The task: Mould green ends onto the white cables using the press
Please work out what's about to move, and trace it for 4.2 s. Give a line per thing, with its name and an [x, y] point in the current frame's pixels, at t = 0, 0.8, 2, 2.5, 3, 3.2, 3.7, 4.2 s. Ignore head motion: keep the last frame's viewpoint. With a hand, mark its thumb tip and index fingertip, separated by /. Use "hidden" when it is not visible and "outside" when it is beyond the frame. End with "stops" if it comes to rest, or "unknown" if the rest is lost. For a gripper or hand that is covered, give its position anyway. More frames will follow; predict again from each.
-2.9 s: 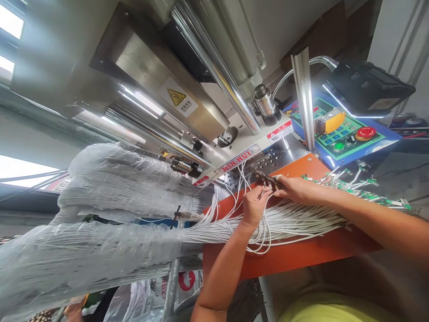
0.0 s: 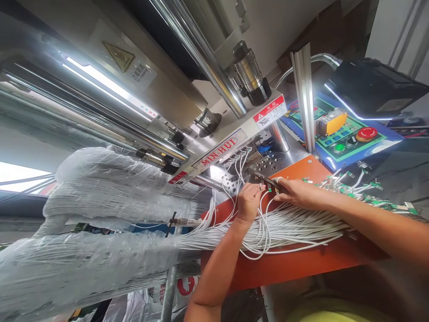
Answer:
bunch of white cables with green ends: [264, 227] [266, 220] [262, 222] [262, 222] [263, 220] [263, 221] [266, 221] [272, 220]
left hand: [263, 188]/[267, 188] [245, 178]/[249, 177] [254, 185]/[258, 185] [254, 185]/[258, 185] [257, 185]/[259, 185] [255, 185]/[258, 185] [262, 187]/[264, 188] [268, 190]/[263, 189]
right hand: [276, 197]/[279, 191] [276, 197]/[280, 193] [275, 196]/[282, 193] [278, 198]/[281, 194] [277, 198]/[279, 194] [276, 197]/[282, 194] [285, 202]/[285, 196] [291, 202]/[289, 185]

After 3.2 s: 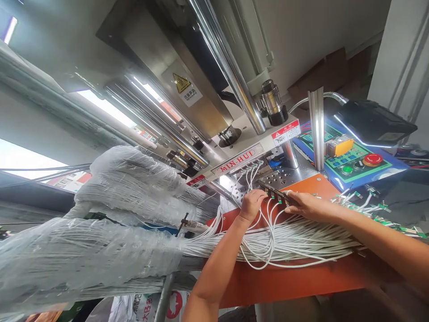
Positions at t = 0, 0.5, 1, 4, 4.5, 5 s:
dark metal jig bar: [276, 194] [279, 197] [280, 200] [289, 210] [289, 210] [281, 202]
dark metal jig bar: hidden hidden hidden hidden [281, 174] [296, 181]
bunch of white cables with green ends: [271, 233] [275, 233] [280, 233] [284, 224] [284, 224] [282, 230]
bunch of white cables with moulded ends: [251, 177] [251, 177] [251, 177] [259, 187] [197, 210] hidden
left hand: [266, 196]/[268, 196] [272, 199]/[274, 200] [278, 202]/[273, 201] [259, 190]/[262, 197] [180, 194]/[176, 197] [259, 210]/[260, 197]
right hand: [287, 209]/[292, 206] [295, 214]/[295, 209] [300, 215]/[298, 199] [257, 161]/[259, 160] [301, 175]/[302, 177] [320, 185]/[322, 186]

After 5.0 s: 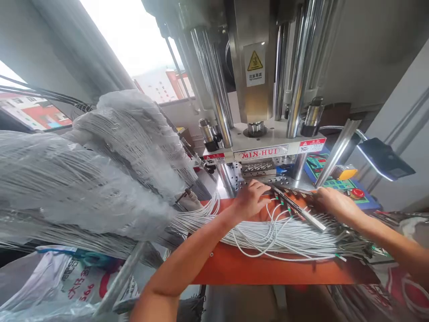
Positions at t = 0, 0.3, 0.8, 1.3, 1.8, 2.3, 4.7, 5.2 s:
dark metal jig bar: [287, 200] [289, 203] [286, 201] [286, 202] [287, 200] [287, 201] [283, 197] [264, 170]
bunch of white cables with green ends: [272, 228] [270, 231] [269, 231] [268, 238] [267, 208] [267, 209] [264, 227] [262, 203]
left hand: [268, 201]/[271, 190] [278, 203]/[283, 191] [276, 204]/[283, 192] [286, 207]/[284, 209] [292, 216]/[295, 215] [295, 219]/[297, 219] [275, 200]/[280, 190] [256, 173]/[256, 164]
right hand: [317, 198]/[317, 200] [309, 195]/[309, 194] [297, 216]/[288, 198] [302, 216]/[289, 197] [301, 216]/[291, 199] [304, 216]/[292, 201] unknown

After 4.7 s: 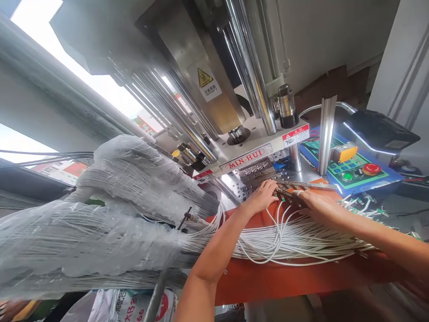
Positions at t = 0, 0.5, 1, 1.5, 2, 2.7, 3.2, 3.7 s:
dark metal jig bar: [287, 194] [261, 170] [258, 168] [255, 167] [250, 170] [253, 169] [258, 167] [264, 167]
bunch of white cables with green ends: [278, 228] [269, 202] [264, 198] [264, 199] [265, 201] [265, 199] [264, 201] [264, 205]
left hand: [279, 200]/[281, 188] [253, 176]/[251, 167] [247, 171]/[243, 167] [242, 169]/[242, 164] [244, 174]/[244, 170] [242, 173]/[242, 166] [244, 181]/[251, 171] [257, 173]/[262, 170]

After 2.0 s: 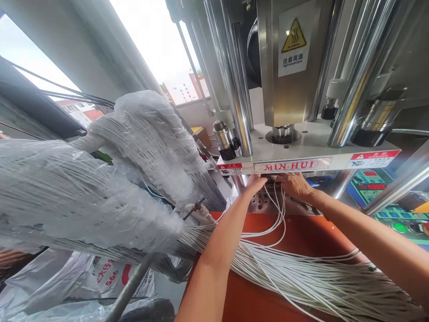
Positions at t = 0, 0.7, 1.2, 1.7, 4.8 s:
dark metal jig bar: [276, 179] [280, 178] [288, 178] [296, 181] hidden
left hand: [267, 180]/[268, 176] [266, 179]/[268, 171] [267, 189]/[279, 181] [286, 185]/[292, 184] unknown
right hand: [282, 183]/[272, 179] [293, 178]/[282, 176] [303, 181]/[285, 171] [309, 185]/[292, 176] [282, 187]/[270, 178]

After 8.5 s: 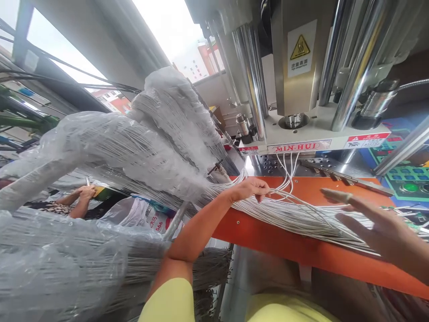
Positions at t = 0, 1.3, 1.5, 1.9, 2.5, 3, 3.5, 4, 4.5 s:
dark metal jig bar: [340, 176] [340, 176] [340, 176] [340, 176] [340, 176] [334, 172] [320, 177] stops
bunch of white cables with green ends: [276, 192] [312, 221] [312, 216] [315, 215] [318, 214] [305, 207] stops
left hand: [272, 191]/[269, 197] [335, 224]/[329, 221] [326, 209]/[331, 219] [340, 206]/[340, 218] [341, 200]/[340, 212] [330, 192]/[322, 202] [332, 197]/[319, 198] [336, 199]/[320, 200] [331, 198]/[320, 202]

